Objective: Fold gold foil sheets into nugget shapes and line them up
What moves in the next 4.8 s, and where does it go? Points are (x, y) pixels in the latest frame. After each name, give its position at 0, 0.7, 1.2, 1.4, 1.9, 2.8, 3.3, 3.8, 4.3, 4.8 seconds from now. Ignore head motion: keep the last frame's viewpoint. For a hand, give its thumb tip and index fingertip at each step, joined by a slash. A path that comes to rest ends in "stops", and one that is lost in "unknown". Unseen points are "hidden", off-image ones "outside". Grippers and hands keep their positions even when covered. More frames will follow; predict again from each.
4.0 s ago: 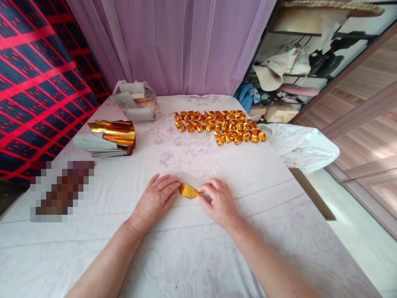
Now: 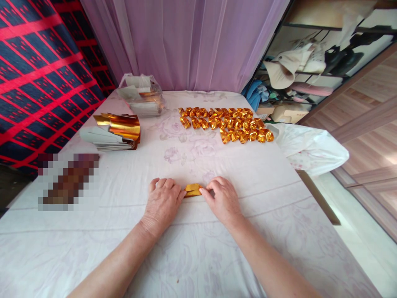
left hand: (184, 191)/(178, 195) (184, 191)/(177, 193) (184, 192)/(176, 192) (182, 191)/(181, 191) (185, 193)/(188, 194) (176, 193)/(181, 190) (194, 207)/(192, 190) (196, 207)/(192, 188) (195, 210)/(191, 189) (195, 211)/(193, 192)
right hand: (203, 188)/(207, 193) (203, 187)/(208, 192) (204, 187)/(206, 189) (205, 188)/(202, 190) (195, 192)/(200, 189) (208, 186)/(204, 187) (207, 187)/(203, 184) (205, 191)/(196, 184) (209, 202)/(202, 191) (209, 206)/(204, 196)

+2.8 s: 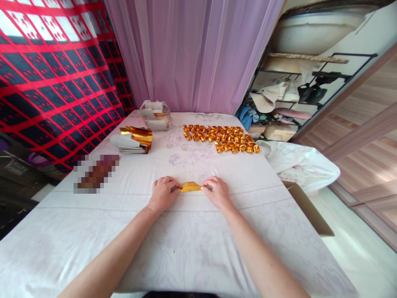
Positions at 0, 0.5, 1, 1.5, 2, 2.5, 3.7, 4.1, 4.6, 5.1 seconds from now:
left hand: (177, 189)/(181, 188) (191, 200)/(191, 188) (192, 200)/(190, 186) (192, 201)/(190, 186) (192, 202)/(191, 189) (191, 204)/(193, 189) (182, 185)/(188, 186) (185, 200)/(194, 195) (186, 198)/(190, 193) (184, 204)/(189, 196)
right hand: (204, 186)/(201, 187) (203, 186)/(200, 184) (201, 188)/(194, 183) (204, 198)/(199, 189) (204, 200)/(200, 192) (202, 199)/(198, 195) (206, 189)/(195, 186) (198, 192)/(194, 193) (195, 196)/(192, 197) (196, 197)/(194, 198)

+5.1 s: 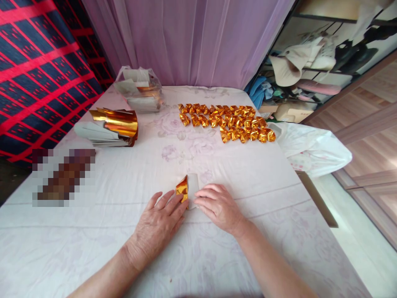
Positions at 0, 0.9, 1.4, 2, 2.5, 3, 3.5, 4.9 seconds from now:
left hand: (181, 213)/(187, 202) (182, 223)/(187, 209) (181, 223)/(188, 208) (182, 224)/(189, 212) (183, 223)/(189, 211) (182, 223)/(189, 212) (182, 217)/(185, 209) (190, 213)/(192, 208)
right hand: (196, 204)/(193, 204) (193, 198)/(194, 201) (193, 197)/(194, 200) (194, 197)/(193, 199) (189, 200)/(192, 196) (197, 194)/(194, 196) (213, 191)/(202, 185) (201, 201)/(197, 202)

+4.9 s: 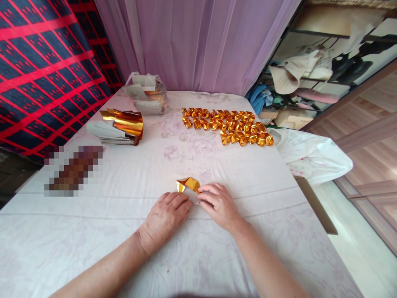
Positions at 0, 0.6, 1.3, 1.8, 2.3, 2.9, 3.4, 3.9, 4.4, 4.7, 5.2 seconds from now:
left hand: (189, 210)/(191, 205) (185, 211)/(197, 202) (191, 212)/(196, 198) (192, 213)/(198, 197) (192, 212)/(198, 197) (192, 213)/(197, 196) (192, 213)/(197, 196) (192, 213)/(197, 196) (192, 213)/(197, 196) (191, 211)/(195, 197) (187, 210)/(193, 203)
right hand: (200, 199)/(196, 200) (203, 196)/(200, 197) (205, 196)/(201, 195) (205, 194)/(201, 193) (204, 193)/(200, 194) (202, 192)/(200, 193) (202, 192)/(200, 193) stops

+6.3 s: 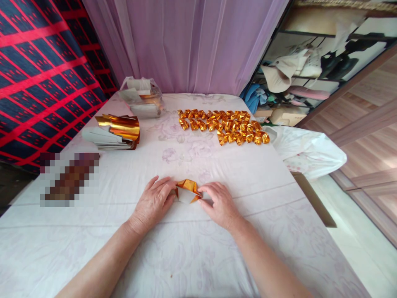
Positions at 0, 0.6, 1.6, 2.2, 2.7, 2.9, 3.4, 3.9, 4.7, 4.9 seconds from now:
left hand: (171, 194)/(177, 189) (176, 194)/(178, 191) (175, 190)/(175, 190) (178, 186)/(173, 191) (177, 186)/(173, 190) (177, 186)/(180, 183) (178, 187)/(184, 183) (178, 186)/(183, 183) (177, 186)/(183, 183) (171, 191)/(178, 186)
right hand: (202, 198)/(198, 193) (201, 195)/(195, 195) (199, 191)/(198, 194) (199, 188)/(201, 191) (199, 187)/(200, 189) (200, 188)/(196, 184) (194, 194)/(191, 182) (201, 199)/(197, 185) (196, 207)/(191, 191) (196, 207)/(191, 190)

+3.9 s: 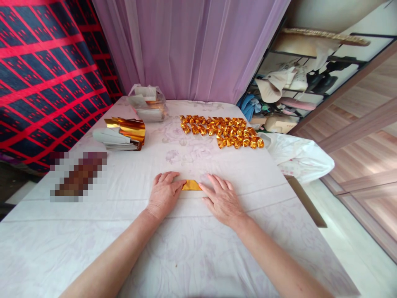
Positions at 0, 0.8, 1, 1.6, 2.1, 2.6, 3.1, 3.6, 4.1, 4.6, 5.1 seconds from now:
gold foil sheet: (190, 185) (188, 185) (187, 186) (190, 186) (188, 185) (188, 185) (190, 185) (190, 184) (191, 163) (189, 157) (188, 160)
left hand: (181, 185)/(186, 182) (180, 185)/(185, 182) (174, 189)/(181, 185) (187, 195)/(191, 186) (179, 200)/(184, 189) (179, 198)/(185, 190) (180, 189)/(182, 185) (180, 185)/(179, 185) (181, 161)/(181, 162) (179, 159)/(180, 157) (180, 160)/(181, 159)
right hand: (202, 197)/(198, 185) (198, 205)/(193, 190) (198, 204)/(193, 189) (196, 204)/(193, 189) (195, 205)/(191, 189) (194, 203)/(190, 189) (201, 193)/(195, 184) (200, 187)/(196, 185) (200, 165)/(197, 163) (197, 160)/(195, 157) (197, 160)/(195, 160)

